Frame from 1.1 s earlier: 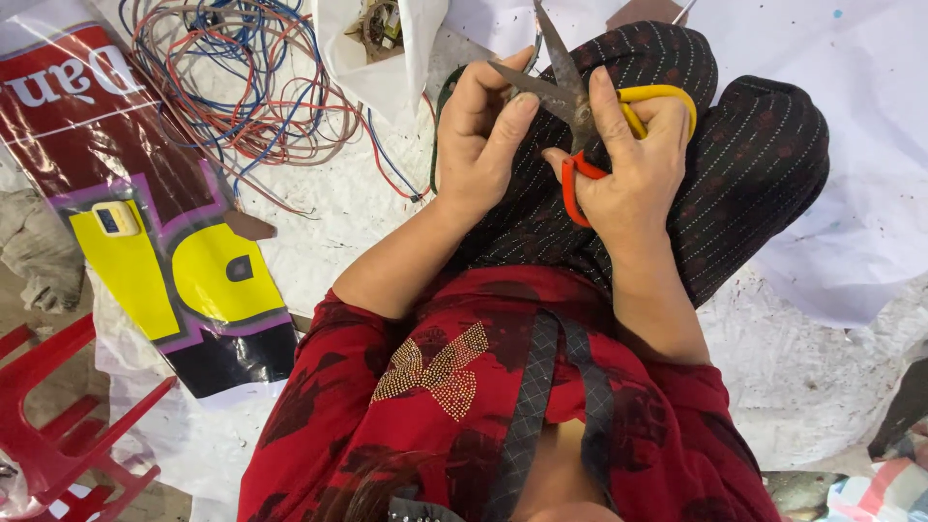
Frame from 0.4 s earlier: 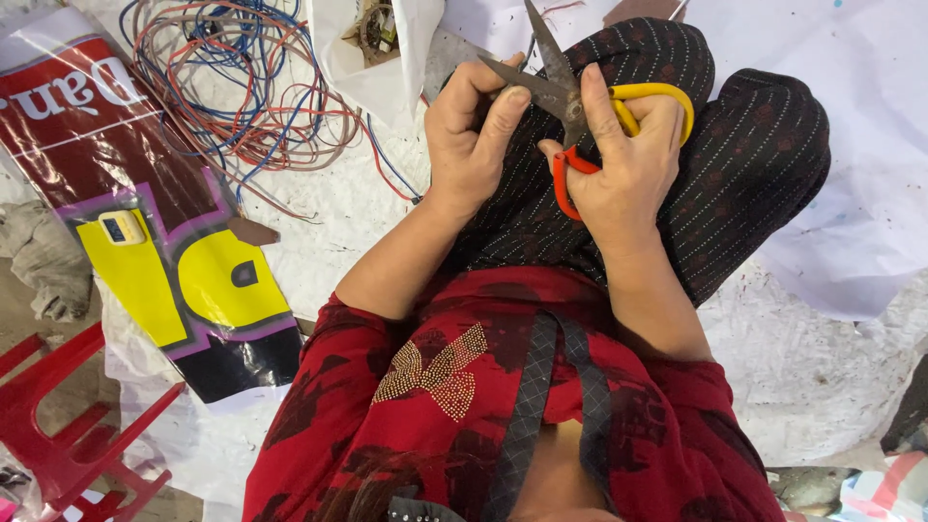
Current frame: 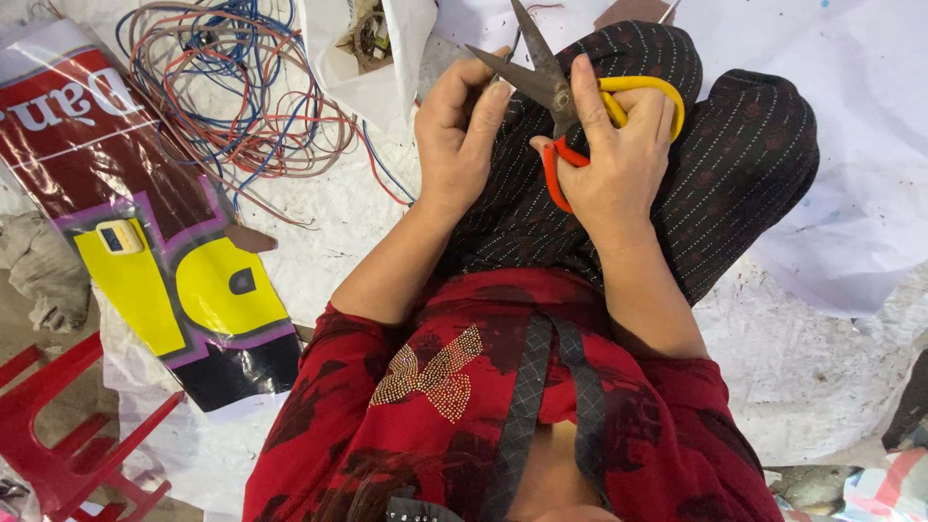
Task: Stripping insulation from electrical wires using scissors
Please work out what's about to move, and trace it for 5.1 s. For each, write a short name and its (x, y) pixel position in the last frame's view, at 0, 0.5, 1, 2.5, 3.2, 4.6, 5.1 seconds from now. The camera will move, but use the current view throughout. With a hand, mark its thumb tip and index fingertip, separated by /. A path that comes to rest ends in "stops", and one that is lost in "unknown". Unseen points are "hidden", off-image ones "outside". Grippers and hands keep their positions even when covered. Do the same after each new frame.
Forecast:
scissors with orange and yellow handles: (564, 106) (553, 104) (561, 105) (639, 113) (679, 118) (656, 122) (687, 120)
short black electrical cable: (502, 75) (490, 94) (502, 96) (505, 86) (594, 150) (568, 142) (584, 137)
left hand: (502, 90)/(508, 60) (482, 93)/(490, 62) (494, 105)/(509, 89) (497, 107)/(509, 74) (579, 164)/(581, 164) (555, 128)/(561, 124) (561, 137)/(562, 130)
right hand: (536, 135)/(574, 63) (554, 145)/(561, 69) (561, 139)/(565, 70) (578, 144)/(658, 46) (620, 132)/(671, 60) (595, 142)/(642, 78) (629, 126)/(697, 72)

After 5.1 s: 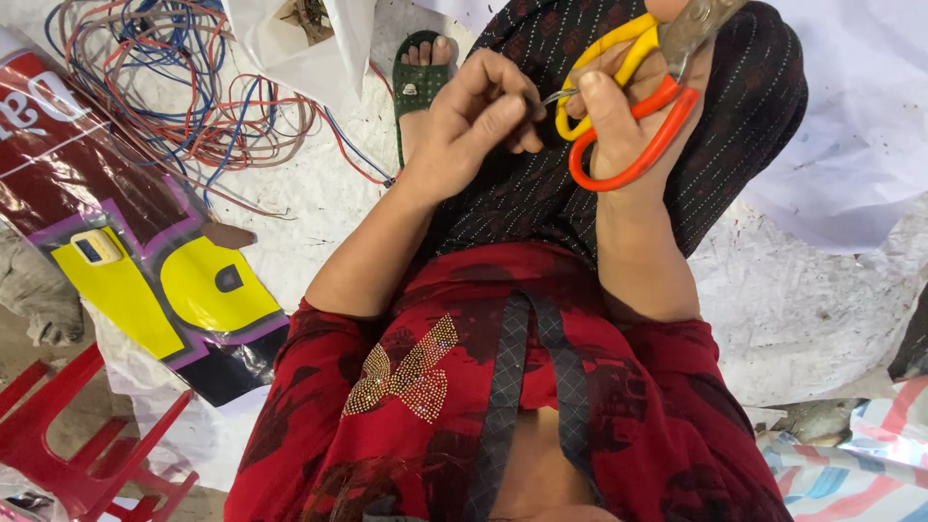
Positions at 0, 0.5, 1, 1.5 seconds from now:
scissors with orange and yellow handles: (664, 65) (708, 42) (555, 60) (543, 62)
short black electrical cable: (548, 99) (520, 65) (451, 50) (453, 65)
left hand: (520, 104)/(522, 94) (494, 106)/(500, 98) (446, 92)/(435, 94) (453, 97)/(441, 100)
right hand: (599, 79)/(671, 5) (646, 49)/outside (499, 139)/(547, 3) (497, 132)/(540, 14)

